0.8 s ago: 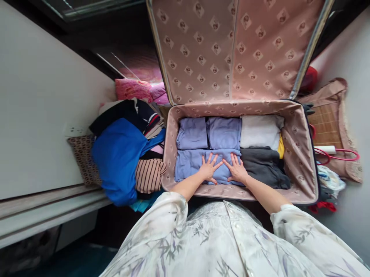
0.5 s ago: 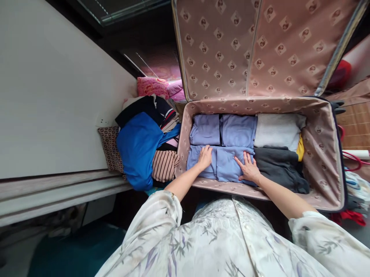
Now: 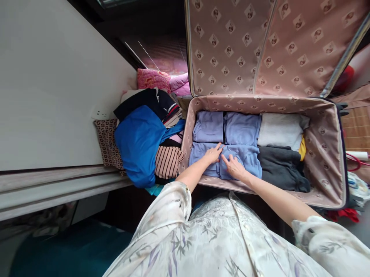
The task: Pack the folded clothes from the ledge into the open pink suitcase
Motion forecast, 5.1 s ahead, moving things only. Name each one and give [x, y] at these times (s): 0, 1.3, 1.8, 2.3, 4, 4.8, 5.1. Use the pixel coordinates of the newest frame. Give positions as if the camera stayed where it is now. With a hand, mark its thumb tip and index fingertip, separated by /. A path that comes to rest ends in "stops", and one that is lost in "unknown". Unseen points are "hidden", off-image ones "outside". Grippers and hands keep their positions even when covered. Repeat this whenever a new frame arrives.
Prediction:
dark grey folded garment: [282, 168] [277, 167] [272, 167] [273, 165] [279, 166] [279, 168] [282, 168]
left hand: [217, 161]/[224, 146] [261, 173]/[263, 164] unknown
right hand: [227, 170]/[223, 153] [272, 160]/[271, 146] [281, 170]/[292, 167] [281, 173]/[284, 166] [286, 171]/[287, 164] [280, 160]/[276, 148] [271, 152]/[273, 147]

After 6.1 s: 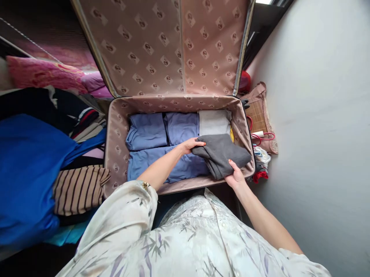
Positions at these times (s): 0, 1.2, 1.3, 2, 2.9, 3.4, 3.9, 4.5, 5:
lavender folded garment: [186, 165] [186, 165] [186, 165] [188, 161] [188, 162] [191, 163] [193, 162] stops
right hand: [227, 160]/[228, 158] [224, 168]/[217, 147] [223, 168]/[217, 147] [213, 152]/[206, 152] [196, 156]/[194, 151] [203, 151]/[204, 149] [204, 158]/[205, 148] [204, 168]/[201, 151] [202, 158]/[199, 142]

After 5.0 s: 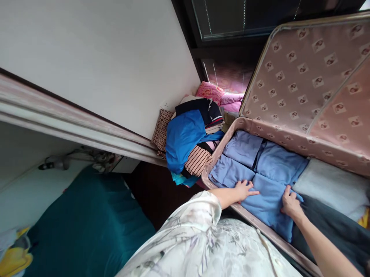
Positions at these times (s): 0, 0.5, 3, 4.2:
bright blue garment: [186, 137] [186, 137] [279, 175] outside
left hand: [241, 202]/[258, 195] [190, 167]/[190, 152] [304, 120]/[323, 140] [247, 211]/[268, 196]
right hand: [281, 208]/[287, 188] [277, 204]/[283, 193] [254, 194]/[306, 42] outside

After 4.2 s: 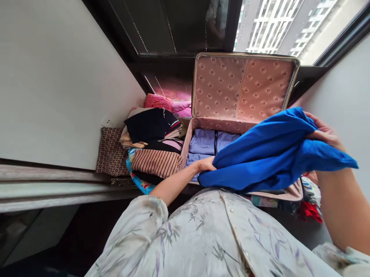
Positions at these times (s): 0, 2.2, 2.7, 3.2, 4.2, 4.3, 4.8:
bright blue garment: [272, 152] [223, 168] [222, 167] [219, 166] [221, 168] [221, 169] [209, 167]
right hand: [300, 132]/[304, 114] [244, 169]/[244, 166] [252, 179]/[252, 168] [251, 184]/[244, 182] [243, 179]/[234, 169] [242, 178]/[235, 170] [230, 174]/[227, 169]

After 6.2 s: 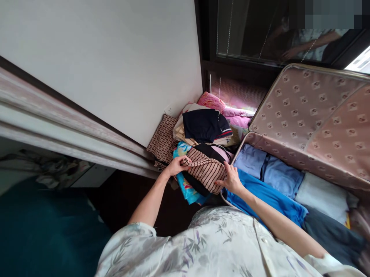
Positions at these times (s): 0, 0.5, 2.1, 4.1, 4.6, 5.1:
tan striped garment: [205, 168] [203, 170] [245, 171] [331, 236] stops
black folded garment: [206, 152] [206, 152] [207, 166] [275, 194] [266, 170] [262, 168]
left hand: [191, 168]/[190, 163] [189, 171]/[189, 165] [193, 185]/[205, 168] [272, 180]/[272, 185] [248, 161]/[243, 149] [249, 152]/[251, 148]
right hand: [216, 180]/[221, 162] [217, 185]/[218, 180] [256, 164]/[252, 160] [287, 196]/[287, 192] [294, 180]/[302, 178] [285, 173]/[286, 166]

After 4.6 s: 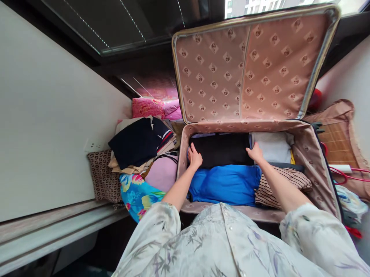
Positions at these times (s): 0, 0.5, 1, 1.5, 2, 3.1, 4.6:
tan striped garment: [281, 187] [281, 187] [281, 187] [281, 187] [274, 188] [268, 190] [275, 152]
left hand: [200, 152]/[191, 143] [199, 143]/[201, 136] [205, 144]/[201, 135] [207, 152]/[202, 141] [248, 183]/[251, 176] [260, 190]/[254, 178] [252, 160]/[255, 157]
right hand: [245, 148]/[252, 141] [237, 144]/[237, 137] [233, 143]/[237, 133] [231, 146]/[234, 137] [285, 188]/[283, 182] [282, 194]/[279, 186] [296, 157]/[292, 151]

